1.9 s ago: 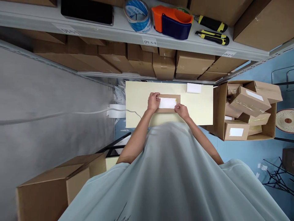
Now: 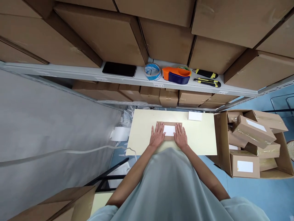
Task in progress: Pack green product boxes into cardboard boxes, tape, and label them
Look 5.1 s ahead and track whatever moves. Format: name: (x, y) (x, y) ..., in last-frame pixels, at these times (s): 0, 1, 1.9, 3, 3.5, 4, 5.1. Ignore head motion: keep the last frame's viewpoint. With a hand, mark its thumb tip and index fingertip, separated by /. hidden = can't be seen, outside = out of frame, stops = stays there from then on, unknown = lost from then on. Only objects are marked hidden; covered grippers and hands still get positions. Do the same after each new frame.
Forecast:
orange and blue tape dispenser: (177, 75) (177, 75) (177, 73) (185, 133) (191, 140) (197, 141) (202, 143)
left hand: (165, 132)/(165, 124) (165, 135)/(166, 126) (173, 84)/(175, 71) (171, 134)/(171, 127) (178, 142)/(178, 141) (186, 142)/(186, 141) (172, 148)/(172, 149)
right hand: (174, 133)/(174, 125) (175, 134)/(174, 126) (176, 77)/(179, 74) (184, 140)/(186, 138) (188, 146)/(190, 142) (194, 149)/(196, 145) (200, 148)/(203, 147)

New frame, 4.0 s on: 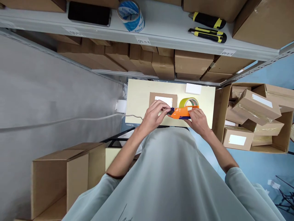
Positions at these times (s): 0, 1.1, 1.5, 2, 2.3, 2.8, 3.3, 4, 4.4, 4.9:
small cardboard box: (164, 101) (164, 101) (164, 101) (164, 101) (164, 101) (163, 102) (162, 101) (161, 102) (160, 106) (158, 105)
white shipping label: (164, 101) (164, 101) (164, 101) (164, 101) (164, 101) (163, 102) (158, 101) (160, 102) (159, 105) (157, 103)
orange and blue tape dispenser: (184, 110) (196, 116) (195, 112) (193, 110) (192, 111) (190, 110) (189, 110) (185, 113) (182, 104) (177, 104)
left hand: (169, 110)/(170, 109) (164, 119)/(164, 120) (167, 116)/(167, 116) (167, 112)/(165, 112) (170, 115)/(169, 113) (177, 102)/(157, 98) (170, 89)/(164, 94) (171, 107)/(160, 96) (168, 114)/(164, 99) (168, 108)/(149, 100)
right hand: (181, 119)/(185, 116) (193, 122)/(196, 121) (192, 117)/(195, 116) (190, 115)/(194, 114) (190, 115)/(194, 114) (190, 114)/(192, 113) (190, 113)/(191, 111) (188, 115)/(186, 113) (185, 106)/(184, 104) (177, 108)/(178, 106)

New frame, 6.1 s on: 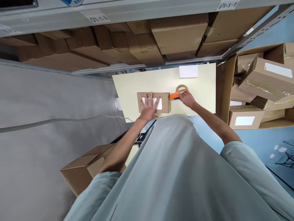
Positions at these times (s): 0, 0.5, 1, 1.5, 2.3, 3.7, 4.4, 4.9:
small cardboard box: (153, 103) (149, 98) (153, 93) (157, 97) (157, 100) (141, 113) (155, 102) (151, 98)
white shipping label: (152, 104) (146, 96) (152, 89) (158, 94) (156, 96) (140, 112) (153, 101) (148, 97)
orange and blue tape dispenser: (178, 94) (174, 99) (174, 104) (177, 92) (182, 96) outside outside outside
left hand: (162, 116)/(158, 97) (153, 88)/(138, 94) (162, 95)/(144, 82) (165, 103)/(153, 84) (167, 102)/(149, 89) (123, 35)/outside (155, 110)/(145, 106) (156, 113)/(155, 110)
right hand: (182, 96)/(180, 93) (177, 102)/(175, 99) (178, 107)/(176, 103) (181, 95)/(178, 90) (180, 101)/(183, 98) outside (158, 75)/(158, 69) (167, 89)/(165, 83)

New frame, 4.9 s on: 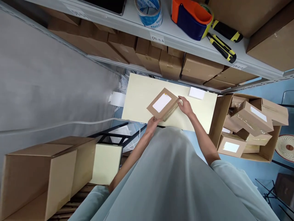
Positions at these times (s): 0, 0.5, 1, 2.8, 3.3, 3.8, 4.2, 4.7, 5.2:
small cardboard box: (164, 105) (169, 105) (171, 105) (170, 112) (221, 128) (246, 136) (243, 135) (243, 135) hidden
white shipping label: (162, 103) hidden hidden (172, 111) (223, 127) (248, 135) (247, 134) (247, 134) hidden
left hand: (162, 119)/(161, 116) (157, 100)/(158, 100) (177, 107)/(164, 94) (160, 110)/(159, 111) (211, 127)/(206, 119) (238, 138)/(236, 131) (226, 135)/(227, 128) (200, 130)/(201, 125) (112, 153)/(116, 151)
right hand: (178, 102)/(177, 97) (183, 108)/(181, 106) (181, 109)/(183, 103) (180, 120)/(180, 117) (233, 139)/(231, 131) (257, 147)/(255, 141) (256, 144)/(257, 139) (210, 133)/(209, 124) (133, 152)/(132, 142)

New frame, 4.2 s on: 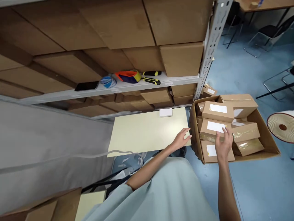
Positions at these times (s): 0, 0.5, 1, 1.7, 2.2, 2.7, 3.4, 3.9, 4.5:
left hand: (191, 136)/(192, 130) (144, 136)/(146, 132) (66, 180)/(70, 178) outside outside outside outside outside outside
right hand: (218, 133)/(222, 128) (151, 136)/(151, 129) (77, 171)/(82, 164) outside outside outside outside outside outside

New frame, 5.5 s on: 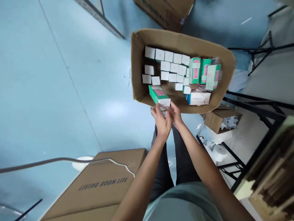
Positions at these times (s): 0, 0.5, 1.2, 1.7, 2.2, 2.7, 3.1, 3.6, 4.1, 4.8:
green product box: (159, 97) (243, 186) hidden outside outside outside outside outside outside outside
left hand: (167, 110)/(161, 103) outside/(214, 175) unknown

